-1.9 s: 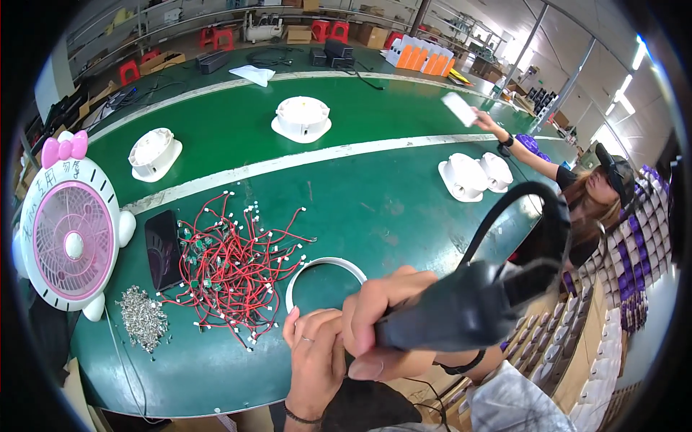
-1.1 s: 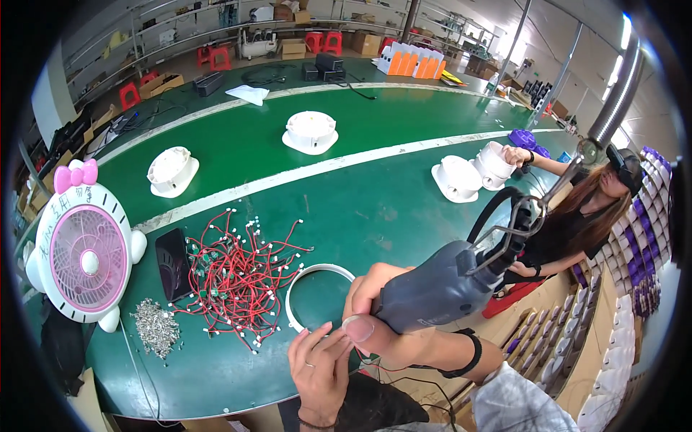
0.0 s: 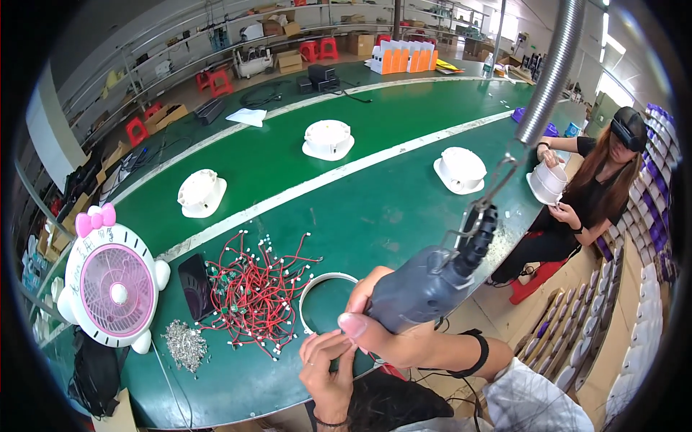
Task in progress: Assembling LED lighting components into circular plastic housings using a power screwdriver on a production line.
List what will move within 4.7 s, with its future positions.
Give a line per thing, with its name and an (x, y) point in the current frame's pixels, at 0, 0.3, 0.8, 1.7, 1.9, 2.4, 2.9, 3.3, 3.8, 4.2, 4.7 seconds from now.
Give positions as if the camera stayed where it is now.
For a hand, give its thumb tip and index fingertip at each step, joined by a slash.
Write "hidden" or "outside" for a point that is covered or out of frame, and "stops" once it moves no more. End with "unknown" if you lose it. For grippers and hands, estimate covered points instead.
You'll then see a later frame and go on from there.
dark power screwdriver: (416, 289) (396, 292) (376, 296) (449, 256) (485, 209) (445, 159) stops
white plastic ring housing with red wire: (333, 306) (333, 306) (330, 306) (336, 306) (339, 306) (339, 306) (339, 305) (338, 308) (332, 309) (323, 373) (218, 210)
left hand: (355, 345)/(347, 345) (353, 346)/(344, 347) (348, 352)/(338, 348) (352, 346)/(342, 348) (242, 362)/(236, 364) (248, 366)/(236, 348) (344, 347)/(353, 335) (343, 350)/(356, 334) (339, 353)/(352, 332) (321, 401)/(312, 386) (234, 369)/(224, 355)
right hand: (340, 321)/(355, 309) (327, 323)/(342, 318) (313, 332)/(324, 320) (362, 297)/(370, 267) (394, 283)/(411, 230) (393, 354)/(407, 319) (361, 347)/(378, 332) (365, 350)/(388, 341) (340, 362)/(366, 355) (299, 365)/(290, 329) (231, 242)/(234, 214)

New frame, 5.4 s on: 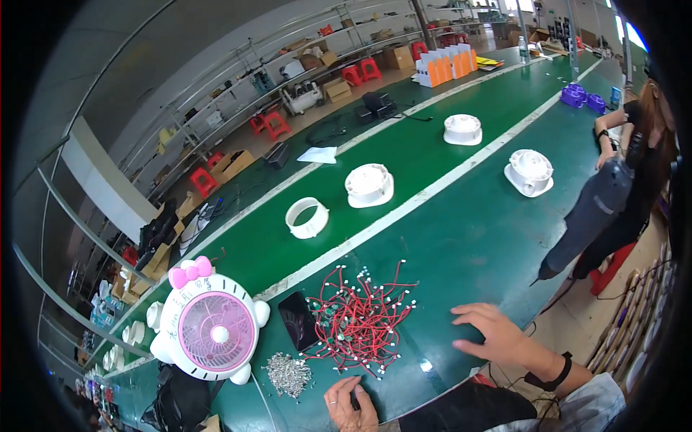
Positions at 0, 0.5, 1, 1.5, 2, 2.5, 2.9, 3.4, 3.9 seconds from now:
white plastic ring housing with red wire: hidden hidden hidden hidden (213, 266) (213, 266) (213, 266) (213, 266) (234, 257)
left hand: (354, 388)/(346, 379) (367, 389)/(359, 383) (368, 390)/(362, 382) (371, 391)/(364, 385) (369, 389)/(364, 380) (370, 389)/(364, 382) (372, 391)/(364, 379) (366, 387)/(361, 379) (358, 394)/(360, 388)
right hand: (454, 356)/(453, 330) (463, 345)/(467, 330) (466, 345)/(466, 332) (468, 340)/(470, 330) (469, 341)/(469, 328) (470, 340)/(470, 328) (467, 340)/(468, 327) (297, 344)/(301, 318) (254, 269)/(246, 264)

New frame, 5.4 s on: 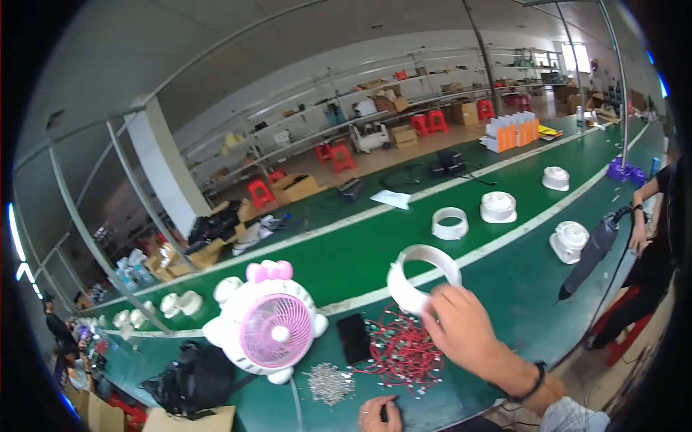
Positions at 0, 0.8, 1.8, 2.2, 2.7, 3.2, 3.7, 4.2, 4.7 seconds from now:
dark power screwdriver: (592, 252) (592, 252) (558, 313) (550, 316) (557, 321) (555, 315) (542, 324) stops
white plastic ring housing with red wire: (424, 279) (486, 356) (484, 350) (482, 349) (484, 347) (485, 346) (483, 347) (480, 349) (480, 352)
left hand: (393, 403)/(385, 396) (493, 392)/(490, 374) (496, 386)/(494, 378) (495, 388)/(495, 378) (498, 386)/(500, 374) (493, 383)/(492, 377) (489, 381)/(492, 373) (490, 379)/(492, 373) (488, 390)/(489, 384)
right hand: (431, 318)/(434, 313) (594, 324)/(626, 285) (506, 359)/(517, 343) (500, 369)/(513, 347) (502, 366)/(517, 347) (519, 357)/(532, 336) (501, 370)/(515, 347) (492, 368)/(509, 349) (493, 361)/(510, 345)

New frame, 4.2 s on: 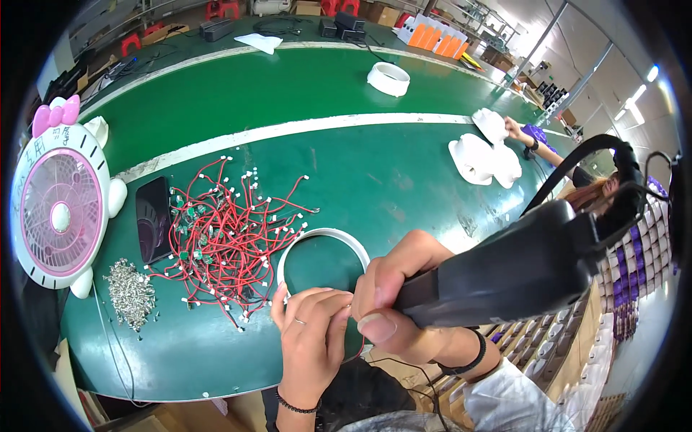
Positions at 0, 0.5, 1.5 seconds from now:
dark power screwdriver: (503, 272) (481, 260) (495, 280)
white plastic ring housing with red wire: (323, 269) (325, 274) (311, 279)
left hand: (343, 311)/(345, 302) (341, 325)/(342, 319) (189, 335)/(176, 321)
right hand: (352, 321)/(387, 286) (352, 302)/(387, 274) (406, 328)/(417, 266)

